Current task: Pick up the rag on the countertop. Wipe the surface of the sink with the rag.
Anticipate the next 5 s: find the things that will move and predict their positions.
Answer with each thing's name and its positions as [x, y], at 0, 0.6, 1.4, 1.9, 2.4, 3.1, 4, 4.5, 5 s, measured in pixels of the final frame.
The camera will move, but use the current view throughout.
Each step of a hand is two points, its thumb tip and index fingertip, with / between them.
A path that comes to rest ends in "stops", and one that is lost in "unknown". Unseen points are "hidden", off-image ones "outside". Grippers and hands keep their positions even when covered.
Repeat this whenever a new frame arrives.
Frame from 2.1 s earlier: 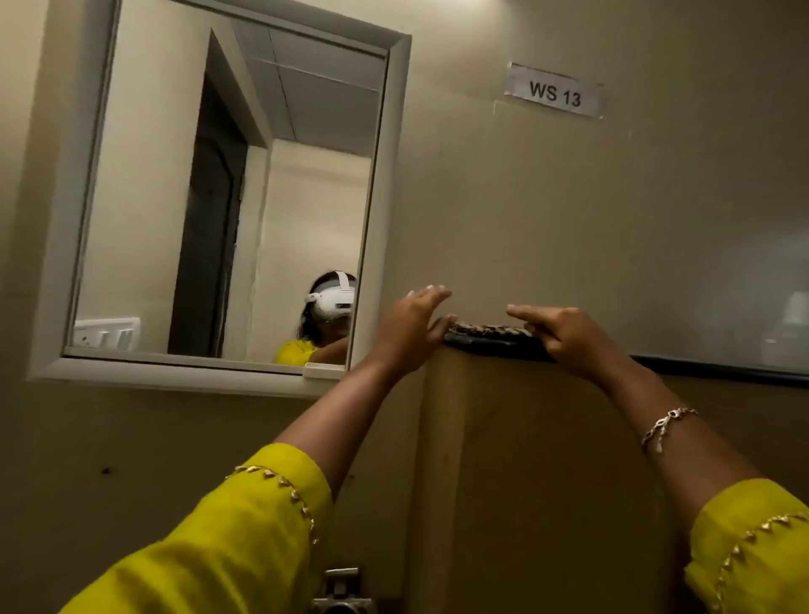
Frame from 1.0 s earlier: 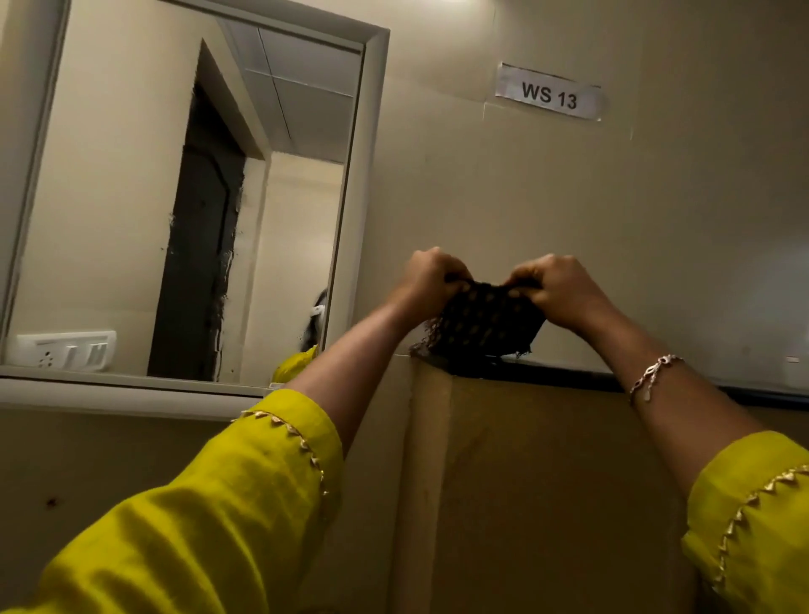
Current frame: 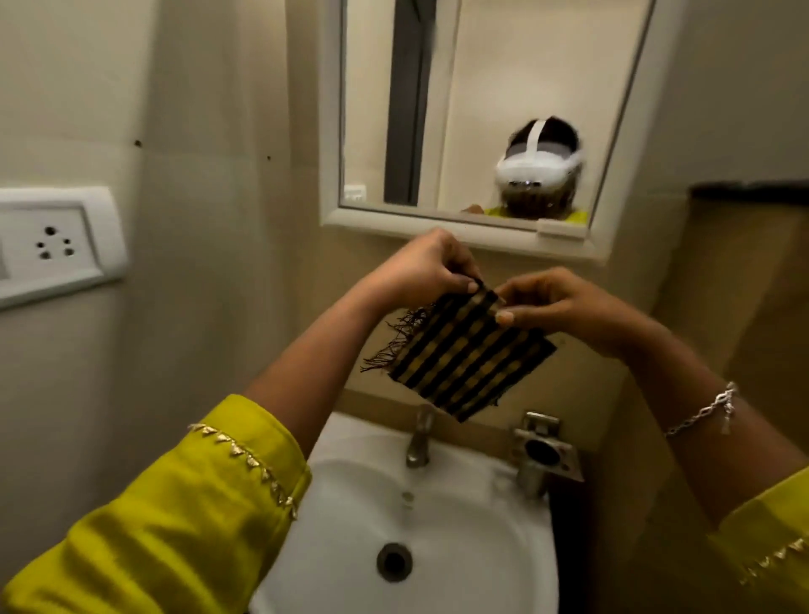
black and beige checkered rag: [468, 352] [370, 469] [361, 427] [372, 448] [377, 443] [359, 439] [353, 437] [309, 449] [322, 434]
left hand: [476, 280]/[485, 286] [378, 407]/[381, 404] [300, 497]/[283, 455] [296, 502]/[283, 461] [294, 501]/[283, 461] [294, 500]/[285, 460] [298, 530]/[285, 493] [305, 494]/[282, 486] [300, 479]/[279, 457]
right hand: [499, 318]/[487, 313] [375, 443]/[366, 443] [373, 420]/[370, 414] [354, 461]/[366, 435] [354, 439]/[370, 442] [338, 435]/[354, 444] [338, 432]/[350, 436] [295, 455]/[295, 454] [305, 436]/[313, 446]

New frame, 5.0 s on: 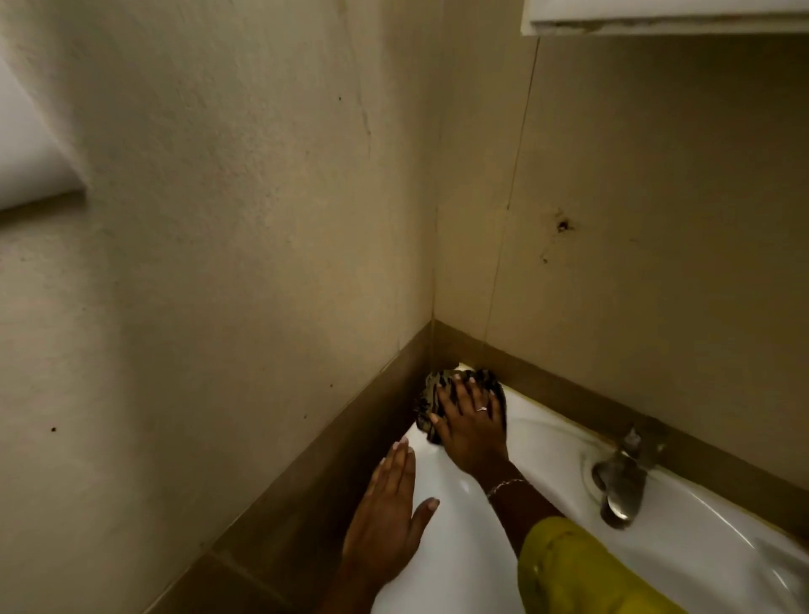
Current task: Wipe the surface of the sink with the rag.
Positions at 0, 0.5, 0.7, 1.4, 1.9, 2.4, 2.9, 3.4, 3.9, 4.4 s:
black and beige checkered rag: [460, 400] [424, 442] [426, 440] [386, 521] [387, 566] [398, 599] outside outside outside outside
left hand: [434, 503]/[405, 440] [417, 497]/[387, 442] [399, 497]/[370, 449] [346, 519]/[362, 510] [347, 539]/[373, 536] [355, 581]/[366, 533] outside/[400, 606] outside outside outside
right hand: [439, 408]/[447, 412] [381, 500]/[394, 446] [378, 508]/[390, 465] [343, 567]/[349, 499] outside/[358, 532] [361, 587]/[389, 535] outside outside outside outside

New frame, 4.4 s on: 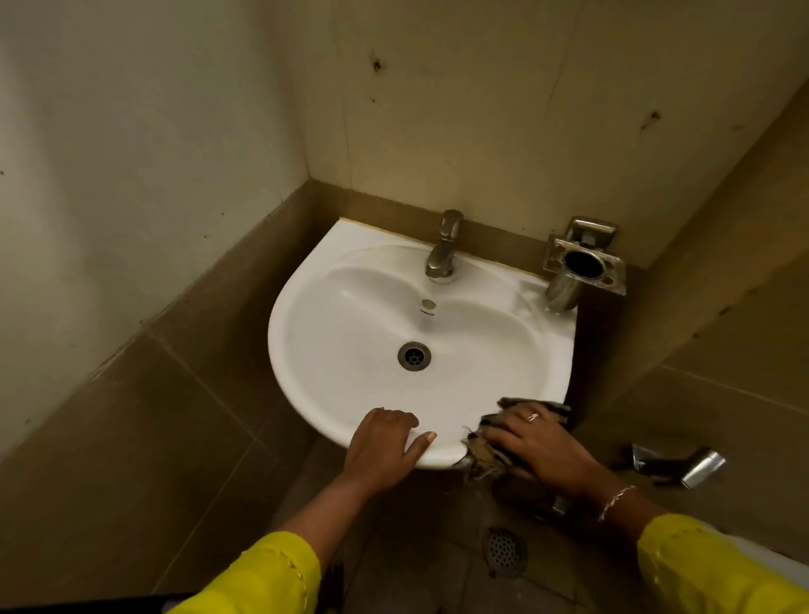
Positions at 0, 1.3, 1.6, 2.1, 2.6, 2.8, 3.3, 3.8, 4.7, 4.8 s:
black and beige checkered rag: [508, 436] [544, 356] [541, 337] [529, 301] [509, 286] [499, 281] [486, 286] [475, 284] [397, 263] [387, 260]
left hand: [434, 432]/[416, 424] [456, 428]/[434, 411] [395, 384]/[378, 377] [351, 361]/[333, 358] [347, 345]/[327, 341] [347, 346]/[328, 341] [348, 349]/[329, 345] [345, 342]/[331, 342] [332, 331]/[323, 332] [329, 327]/[321, 326]
right hand: [494, 459]/[481, 428] [536, 371]/[543, 346] [530, 352]/[540, 317] [513, 306]/[531, 284] [492, 293]/[512, 282] [475, 289]/[490, 287] [464, 291]/[468, 273] [453, 297]/[458, 289] [380, 266]/[383, 241] [366, 266]/[369, 243]

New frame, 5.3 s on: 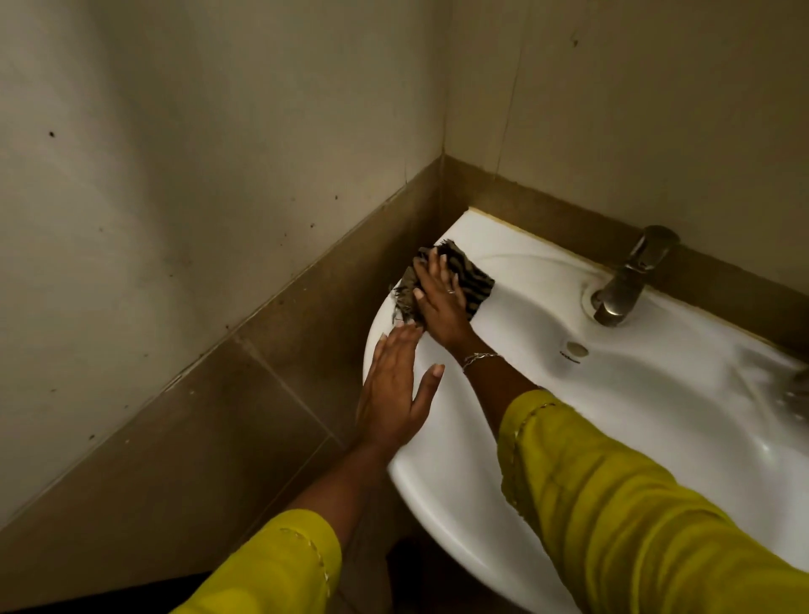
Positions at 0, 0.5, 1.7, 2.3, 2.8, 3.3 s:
black and beige checkered rag: [442, 284] [417, 365] [443, 480] [533, 551] [704, 533] [606, 371]
left hand: [439, 356]/[420, 328] [421, 347]/[400, 318] [433, 361]/[424, 344] [520, 487]/[486, 439] [513, 470]/[484, 442] [504, 456]/[483, 457]
right hand: [417, 286]/[417, 257] [392, 370]/[385, 346] [414, 473]/[414, 431] [527, 564]/[506, 515] [720, 571]/[651, 521] [699, 408]/[644, 394]

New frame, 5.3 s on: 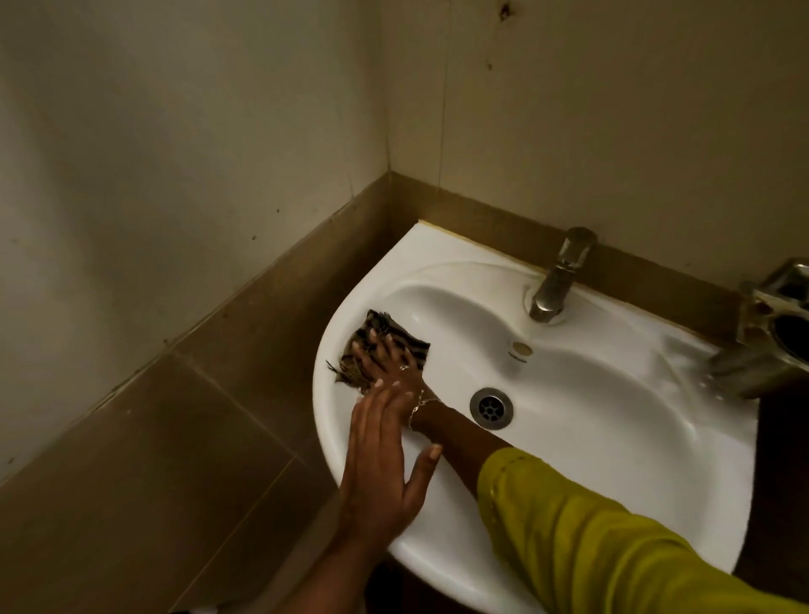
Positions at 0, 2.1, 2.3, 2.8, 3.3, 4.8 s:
black and beige checkered rag: [382, 351] [592, 458] [575, 408] [535, 391] [470, 483] [455, 458]
right hand: [360, 393]/[357, 355] [611, 501]/[574, 510] [598, 421]/[578, 417] [567, 423]/[538, 410] [484, 502]/[464, 475] [455, 493]/[428, 457]

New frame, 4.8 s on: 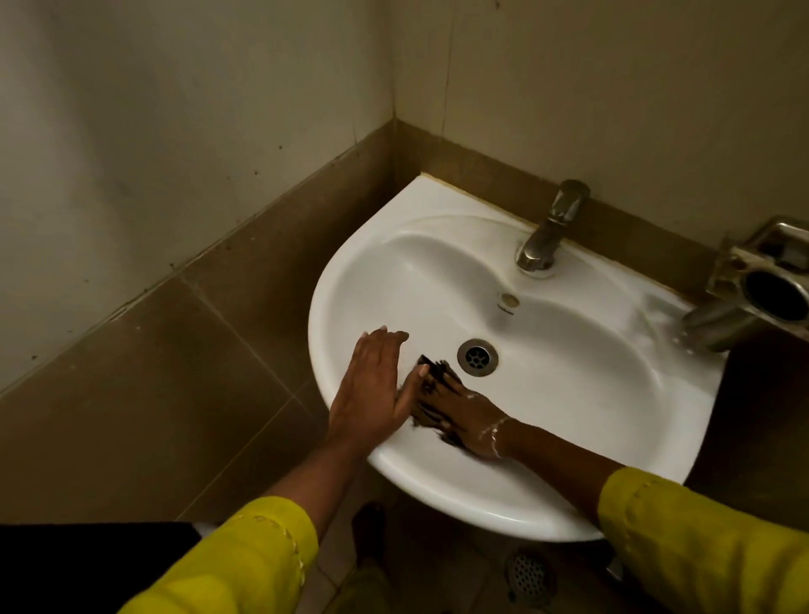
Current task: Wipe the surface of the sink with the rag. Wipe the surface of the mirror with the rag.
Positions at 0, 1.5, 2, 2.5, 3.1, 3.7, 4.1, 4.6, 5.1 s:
black and beige checkered rag: [439, 398] [509, 319] [505, 380] [445, 374] [483, 376] [583, 306] [695, 96] hidden hidden
left hand: [422, 361]/[404, 340] [424, 361]/[402, 340] [423, 362]/[401, 339] [417, 363]/[404, 342] [419, 361]/[410, 342] [537, 261]/[525, 210] outside unknown
right hand: [436, 426]/[414, 395] [521, 336]/[517, 326] [491, 392]/[495, 358] [446, 378]/[429, 352] [481, 359]/[469, 351] [596, 257]/[577, 248] outside/[636, 62] unknown

